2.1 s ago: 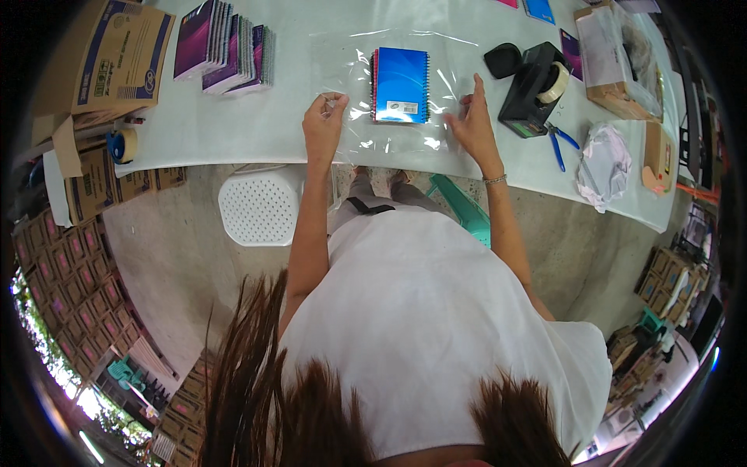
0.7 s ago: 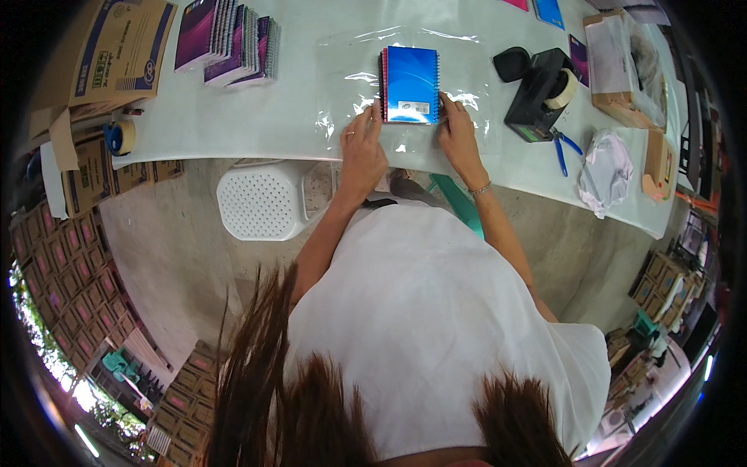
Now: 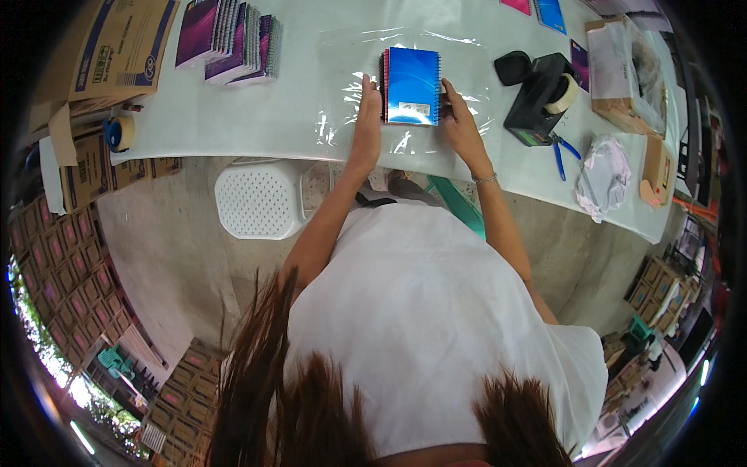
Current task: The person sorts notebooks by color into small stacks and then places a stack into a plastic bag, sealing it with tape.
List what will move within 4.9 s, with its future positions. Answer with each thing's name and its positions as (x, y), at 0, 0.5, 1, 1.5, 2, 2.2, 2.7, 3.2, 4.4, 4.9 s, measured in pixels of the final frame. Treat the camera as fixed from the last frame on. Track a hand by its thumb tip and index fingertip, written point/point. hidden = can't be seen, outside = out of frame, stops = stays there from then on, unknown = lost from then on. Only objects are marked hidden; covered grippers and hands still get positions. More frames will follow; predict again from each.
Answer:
left hand: (378, 90)/(372, 78) (355, 90)/(374, 81) (351, 114)/(331, 97) (357, 125)/(337, 120) (360, 88)/(355, 82) (363, 104)/(360, 76) (391, 138)/(374, 104) (354, 89)/(322, 75) (392, 76)/(382, 83) (406, 85)/(399, 89)
right hand: (448, 116)/(442, 81) (448, 124)/(434, 91) (470, 121)/(493, 102) (474, 131)/(488, 112) (461, 91)/(462, 84) (471, 89)/(476, 55) (448, 134)/(449, 95) (471, 84)/(494, 63) (445, 75)/(453, 86) (416, 82)/(424, 87)

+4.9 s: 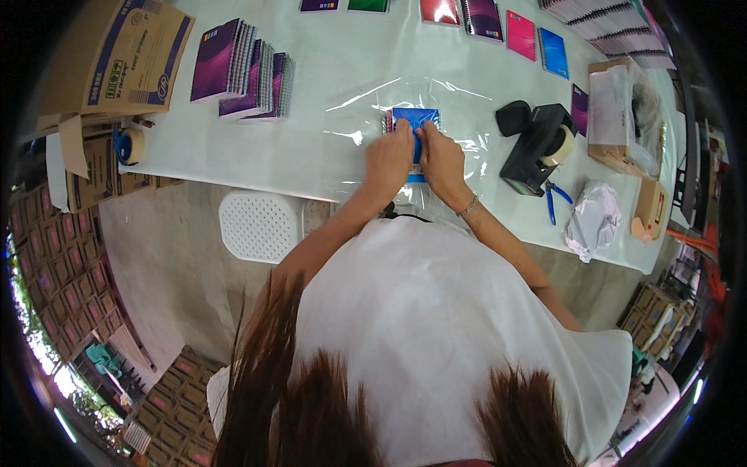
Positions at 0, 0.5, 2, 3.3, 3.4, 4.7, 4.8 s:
left hand: (409, 135)/(403, 138) (402, 166)/(406, 127) (406, 157)/(404, 129) (407, 160)/(406, 128) (407, 160)/(406, 128) (392, 153)/(409, 135) (401, 162)/(409, 147)
right hand: (419, 133)/(427, 137) (428, 126)/(429, 136) (483, 141)/(501, 126) (418, 143)/(426, 141) (415, 142)/(424, 140) (436, 155)/(440, 130) (446, 151)/(455, 142)

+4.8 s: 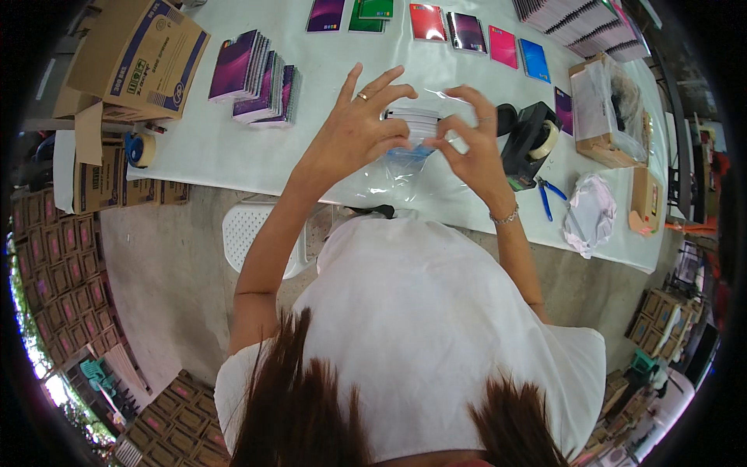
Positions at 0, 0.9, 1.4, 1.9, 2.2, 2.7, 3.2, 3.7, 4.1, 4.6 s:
left hand: (399, 147)/(406, 132) (405, 139)/(409, 124) (412, 124)/(412, 110) (410, 129)/(415, 121) (408, 149)/(418, 136) (411, 147)/(415, 144) (410, 149)/(415, 147) (410, 152)/(413, 150) (407, 155)/(421, 132) (424, 157)/(442, 112)
right hand: (439, 138)/(446, 129) (424, 136)/(423, 123) (425, 125)/(421, 111) (422, 149)/(423, 122) (422, 148)/(425, 132) (538, 174)/(533, 177) (525, 199)/(520, 200) (441, 155)/(438, 162) (423, 143)/(426, 157) (411, 171)/(407, 181)

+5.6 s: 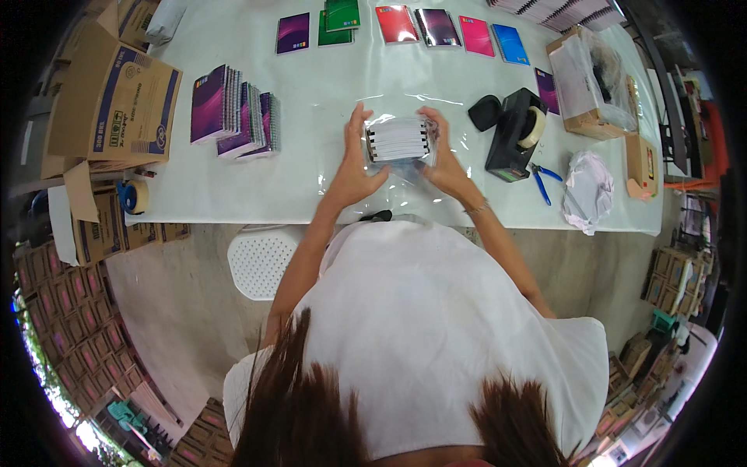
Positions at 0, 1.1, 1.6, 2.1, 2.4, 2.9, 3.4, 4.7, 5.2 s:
left hand: (392, 164)/(381, 118) (386, 163)/(386, 142) (388, 162)/(389, 145) (391, 150)/(388, 137) (395, 141)/(392, 122) (392, 143)/(393, 133) (391, 160)/(398, 152) (394, 159)/(394, 160) (393, 161)/(397, 159)
right hand: (412, 160)/(419, 116) (419, 169)/(428, 131) (408, 172)/(407, 141) (406, 148)/(413, 114) (406, 144)/(405, 123) (403, 156)/(399, 134) (414, 160)/(418, 142) (466, 179)/(463, 183) (405, 150)/(409, 166)

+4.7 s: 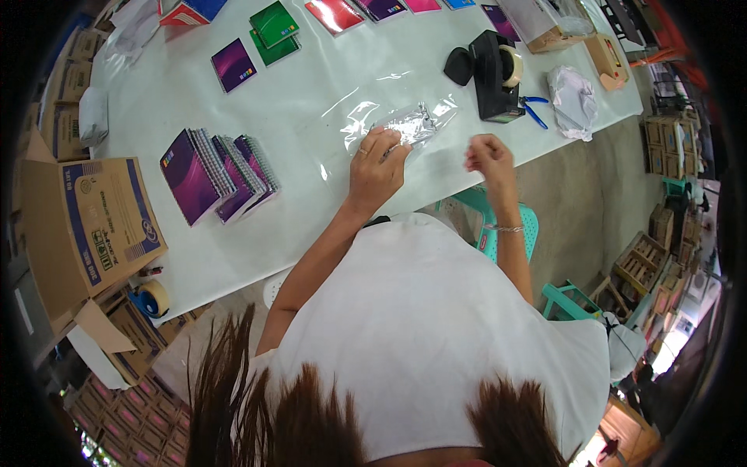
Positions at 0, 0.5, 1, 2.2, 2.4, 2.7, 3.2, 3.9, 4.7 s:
blue spiral notebook: (459, 2) (459, 2) (459, 2) (459, 2) (459, 2) (459, 2) outside outside (365, 33)
pink spiral notebook: (421, 5) (421, 5) (421, 5) (421, 5) (421, 5) (421, 5) (421, 5) outside (365, 33)
left hand: (404, 149)/(406, 150) (404, 152)/(409, 149) (401, 164)/(415, 122) (262, 196)/(244, 176) (416, 177)/(411, 153) (442, 184)/(433, 146) (413, 124)/(404, 100) outside (359, 26)/(352, 25)
right hand: (475, 140)/(472, 145) (413, 137)/(421, 150) (408, 148)/(420, 159) (463, 169)/(456, 162) (471, 177)/(458, 171) (502, 190)/(483, 185) outside outside (375, 8)/outside

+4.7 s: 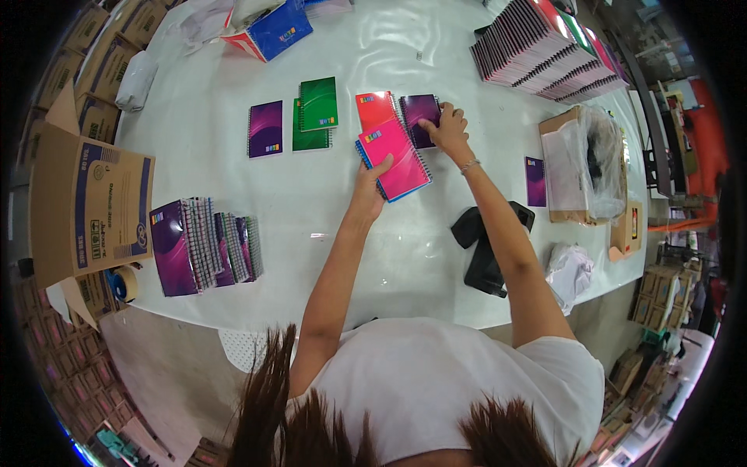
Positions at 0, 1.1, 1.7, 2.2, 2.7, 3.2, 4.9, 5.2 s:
blue spiral notebook: (391, 165) (347, 191) hidden hidden hidden hidden hidden hidden
pink spiral notebook: (394, 158) (352, 183) hidden hidden hidden hidden hidden hidden
purple spiral notebook: (421, 120) (334, 184) (314, 193) (296, 193) (290, 202) hidden hidden hidden
red spiral notebook: (376, 113) (381, 117) (322, 173) (308, 179) (309, 181) (317, 189) (323, 199) hidden
green spiral notebook: (319, 103) (319, 103) (319, 103) (320, 106) (296, 194) (299, 197) hidden hidden
green spiral notebook: (309, 127) (309, 127) (309, 127) (309, 127) (309, 120) (308, 156) (327, 202) (324, 202)
purple spiral notebook: (265, 128) (265, 128) (265, 128) (265, 128) (265, 128) (265, 128) (317, 205) (315, 197)
purple spiral notebook: hidden (426, 122) (426, 122) (426, 122) (426, 122) (426, 122) (305, 116) (295, 135)
left hand: (389, 154)/(385, 143) (343, 184)/(341, 174) (316, 183)/(321, 169) (308, 192)/(305, 177) (297, 192)/(303, 181) (271, 200)/(292, 181) (292, 208)/(308, 199) (281, 206)/(303, 193)
right hand: (418, 126)/(439, 109) (383, 128)/(405, 109) (334, 136)/(347, 116) (329, 112)/(335, 89) (318, 126)/(331, 89) (320, 153)/(316, 115) (310, 113)/(294, 101) (304, 129)/(318, 115)

